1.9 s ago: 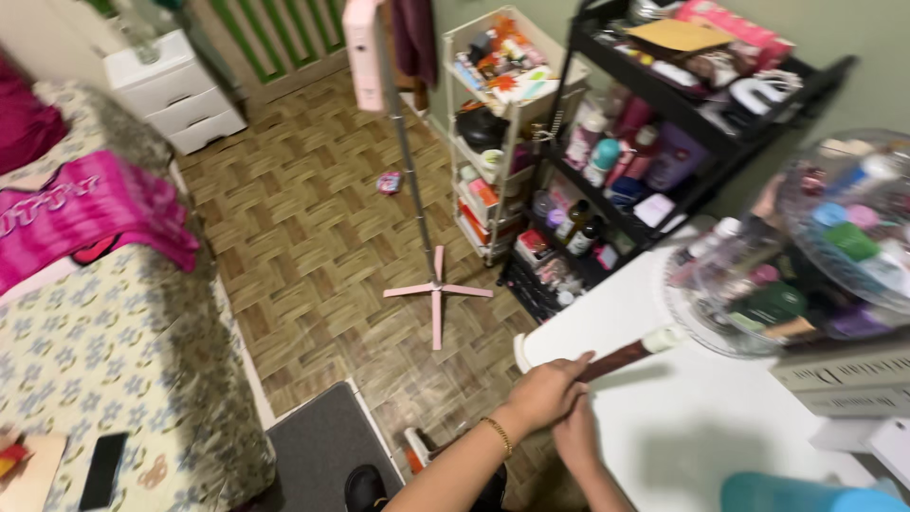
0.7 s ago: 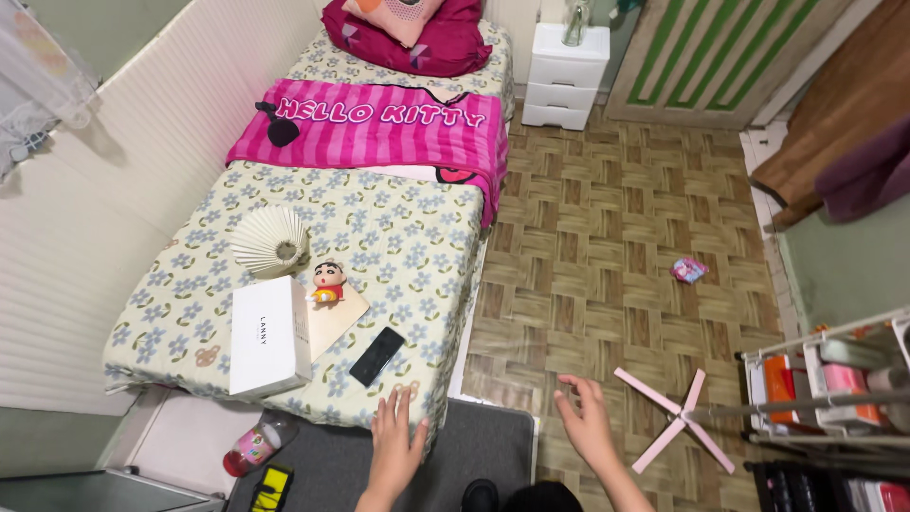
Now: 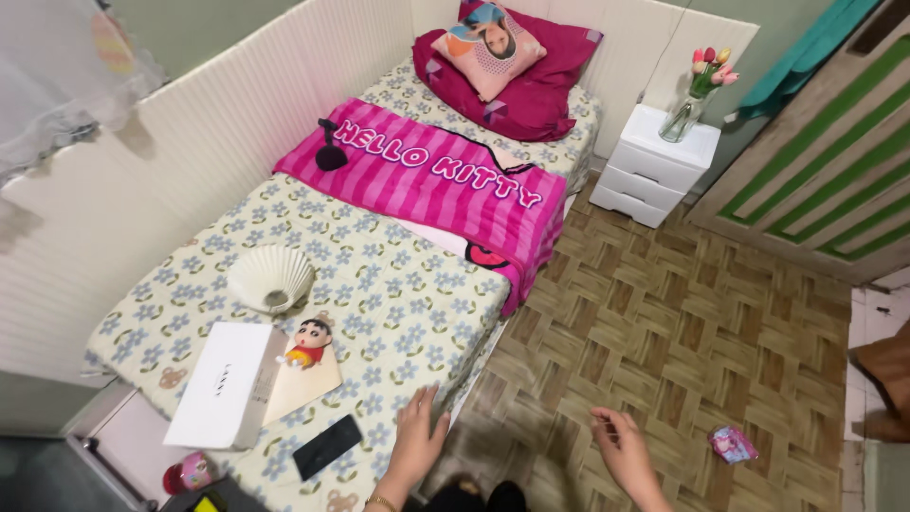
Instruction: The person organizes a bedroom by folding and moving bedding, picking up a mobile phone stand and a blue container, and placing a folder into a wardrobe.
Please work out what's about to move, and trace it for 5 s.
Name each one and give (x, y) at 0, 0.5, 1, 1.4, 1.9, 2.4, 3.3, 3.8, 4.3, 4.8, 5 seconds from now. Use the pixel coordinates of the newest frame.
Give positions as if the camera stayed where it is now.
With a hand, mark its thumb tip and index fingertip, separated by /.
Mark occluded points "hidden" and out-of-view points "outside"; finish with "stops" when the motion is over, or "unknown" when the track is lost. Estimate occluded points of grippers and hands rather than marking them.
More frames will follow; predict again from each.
pink photo-print cushion: (488, 47) (488, 47) (488, 47) (488, 47) (488, 47) (488, 47) (475, 42) (501, 44) (587, 141) (639, 409) (639, 409)
magenta bolster pillow: (491, 110) (491, 110) (491, 110) (491, 110) (491, 110) (491, 110) (491, 110) (491, 110) (491, 110) (491, 110) (480, 83)
left hand: (445, 421)/(434, 393) (436, 329)/(437, 323) (498, 170)/(494, 165) (507, 196)/(498, 193) (517, 185)/(507, 180) (518, 72)/(510, 72) (543, 98)/(535, 102) (543, 106)/(530, 120) (645, 237)/(659, 264) (607, 219)/(604, 240) (566, 176)/(557, 193)
right hand: (595, 428)/(594, 416) (587, 267)/(584, 262) (615, 165)/(612, 160) (614, 102)/(609, 101) (580, 67)/(574, 65) (540, 66)/(535, 60) (501, 61)/(509, 64) (506, 33)/(508, 37) (568, 136)/(565, 137) (550, 127)/(540, 123) (544, 112)/(539, 102)

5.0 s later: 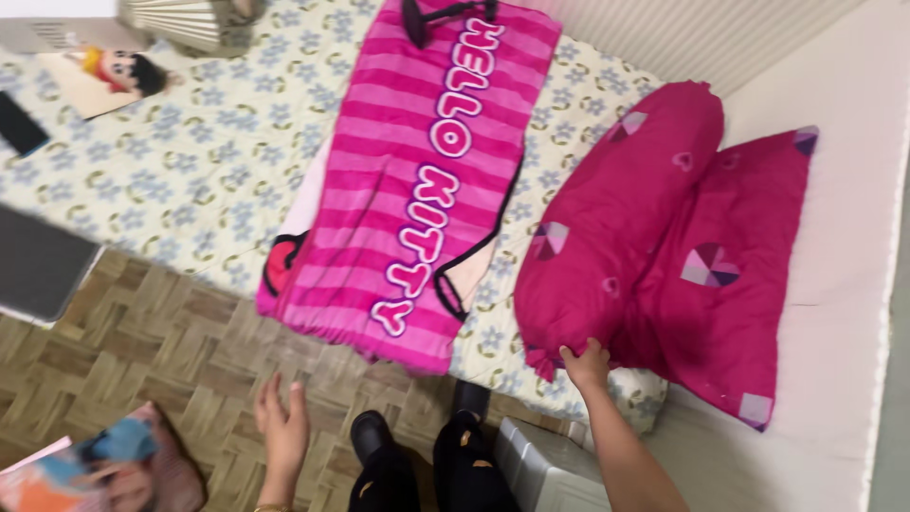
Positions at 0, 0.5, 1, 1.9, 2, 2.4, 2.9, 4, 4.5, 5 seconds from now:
magenta bolster pillow: (619, 220) (613, 209) (603, 209) (440, 167) (406, 158) outside (177, 418) stops
flat magenta pillow with heart print: (725, 270) (725, 270) (725, 270) (725, 270) (725, 270) (725, 270) (725, 270) (647, 232) (643, 246) (650, 214)
left hand: (299, 386)/(277, 372) (435, 332)/(423, 315) (473, 315)/(448, 295) (264, 350)/(275, 314) (143, 378)/(188, 315) outside outside (479, 295)/(471, 265) (496, 292)/(492, 264) (481, 305)/(472, 273)
right hand: (560, 344)/(593, 334) (554, 307)/(568, 320) (545, 266)/(570, 258) unknown

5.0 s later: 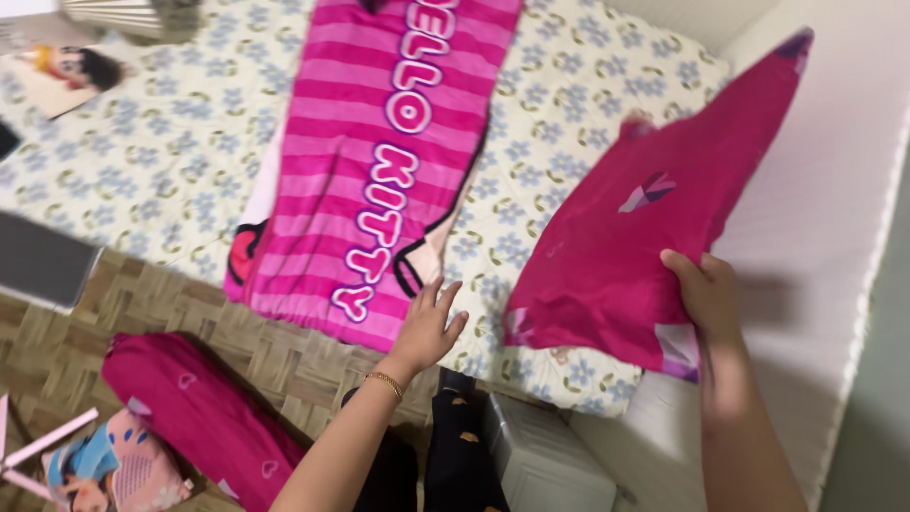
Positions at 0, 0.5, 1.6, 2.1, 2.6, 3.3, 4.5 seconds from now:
flat magenta pillow with heart print: (647, 220) (300, 416) (262, 393) stops
black phone stand: outside outside outside outside outside outside (376, 101)
left hand: (463, 315)/(456, 281) (243, 441)/(281, 427) (123, 473)/(91, 461) (225, 318)/(202, 295) (212, 235)/(198, 213) (304, 136)/(286, 116) (332, 165)/(336, 149)
right hand: (672, 256)/(665, 261) (402, 329)/(402, 334) (283, 371)/(300, 366) (358, 242)/(370, 245) (381, 171)/(389, 161) (383, 35)/(400, 16) (361, 149)/(369, 139)

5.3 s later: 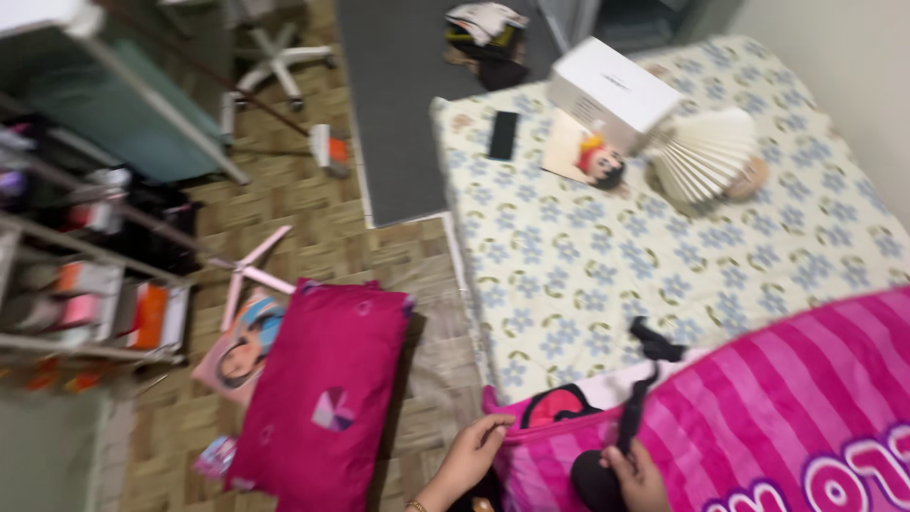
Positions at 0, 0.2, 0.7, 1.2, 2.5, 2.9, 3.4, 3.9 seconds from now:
black phone stand: (630, 415) (530, 417) (417, 474) (276, 386) (203, 114) (115, 23) outside outside
left hand: (503, 431)/(511, 421) (477, 443)/(485, 424) (403, 470)/(417, 449) (264, 369)/(289, 365) (201, 104)/(202, 105) (107, 13)/(112, 14) outside outside
right hand: (610, 442)/(613, 420) (535, 460)/(542, 426) (448, 500)/(447, 461) (318, 412)/(325, 403) (228, 138)/(231, 128) (151, 56)/(157, 52) outside outside

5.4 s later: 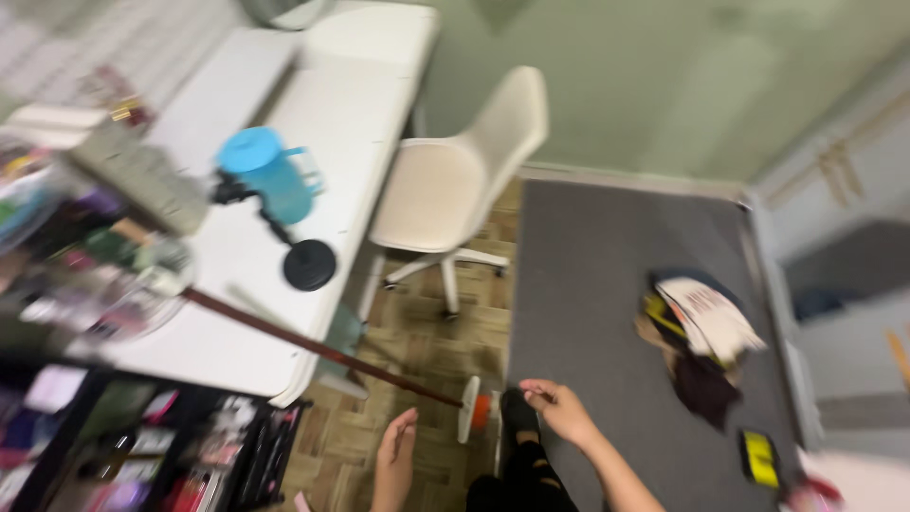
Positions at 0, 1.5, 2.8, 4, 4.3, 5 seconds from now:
left hand: (411, 428)/(413, 413) outside outside unknown
right hand: (528, 395)/(522, 385) outside unknown

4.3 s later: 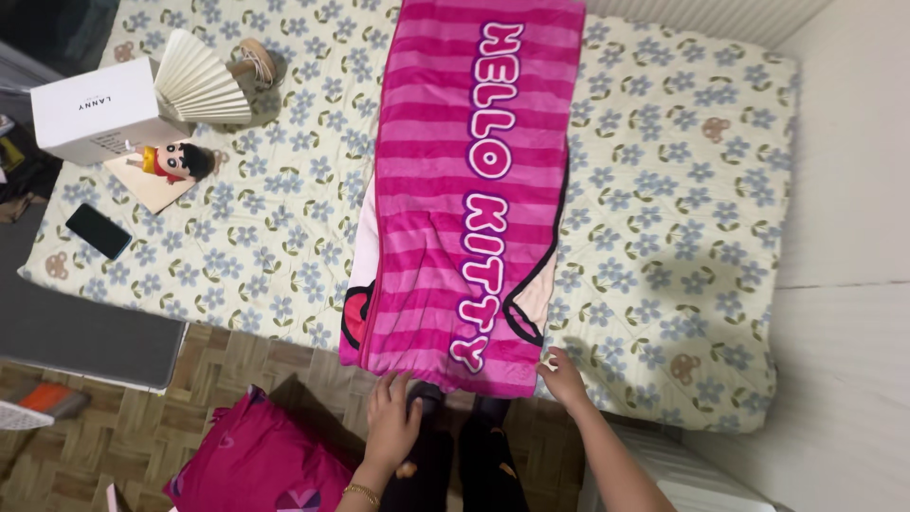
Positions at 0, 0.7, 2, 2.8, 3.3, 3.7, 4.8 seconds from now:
pink striped Hello Kitty blanket: (466, 199) (483, 207) outside outside stops
left hand: (419, 402)/(407, 373) (403, 421)/(387, 393) outside outside (134, 472)/(91, 461) (45, 412)/(17, 397) outside
right hand: (536, 364)/(551, 346) (501, 360)/(502, 356) outside (281, 387)/(280, 366) (212, 318)/(222, 304) (174, 261)/(189, 256) (87, 211)/(105, 204)

